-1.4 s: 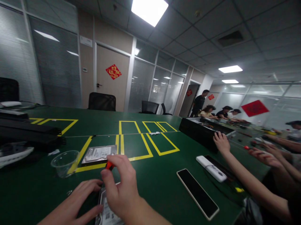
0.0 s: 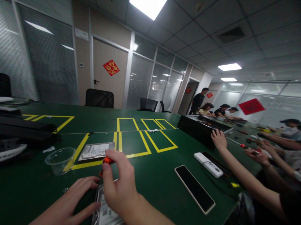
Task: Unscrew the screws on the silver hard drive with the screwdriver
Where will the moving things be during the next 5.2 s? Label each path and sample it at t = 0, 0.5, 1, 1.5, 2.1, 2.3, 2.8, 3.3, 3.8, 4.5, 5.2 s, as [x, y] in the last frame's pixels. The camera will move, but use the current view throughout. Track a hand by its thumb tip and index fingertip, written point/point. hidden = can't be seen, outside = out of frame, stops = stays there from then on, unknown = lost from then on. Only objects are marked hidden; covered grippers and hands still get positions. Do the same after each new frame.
left hand: [97, 201]/[101, 184] [96, 202]/[101, 185] [95, 202]/[101, 182] [97, 200]/[102, 185] [99, 201]/[102, 189] [101, 202]/[102, 191] [101, 204]/[102, 192] [101, 204]/[100, 192] [101, 204]/[101, 191] [101, 204]/[100, 193] [101, 204]/[101, 191]
right hand: [106, 168]/[104, 155] [108, 167]/[102, 155] [100, 170]/[100, 162] [102, 169]/[103, 160] [104, 168]/[102, 159] [106, 167]/[101, 155] [104, 169]/[101, 156] [103, 168]/[102, 156] [105, 168]/[101, 156] [105, 167]/[103, 155] [103, 168]/[101, 157]

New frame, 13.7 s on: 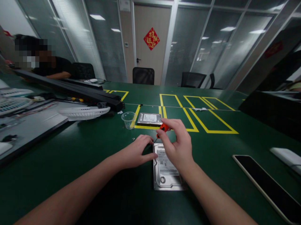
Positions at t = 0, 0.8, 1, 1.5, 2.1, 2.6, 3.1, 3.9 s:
right hand: [160, 130]/[160, 121] [162, 131]/[161, 117] [162, 131]/[161, 117] [165, 130]/[162, 117] [166, 130]/[161, 117] [167, 130]/[160, 118] [167, 129]/[161, 117] [164, 129]/[161, 119]

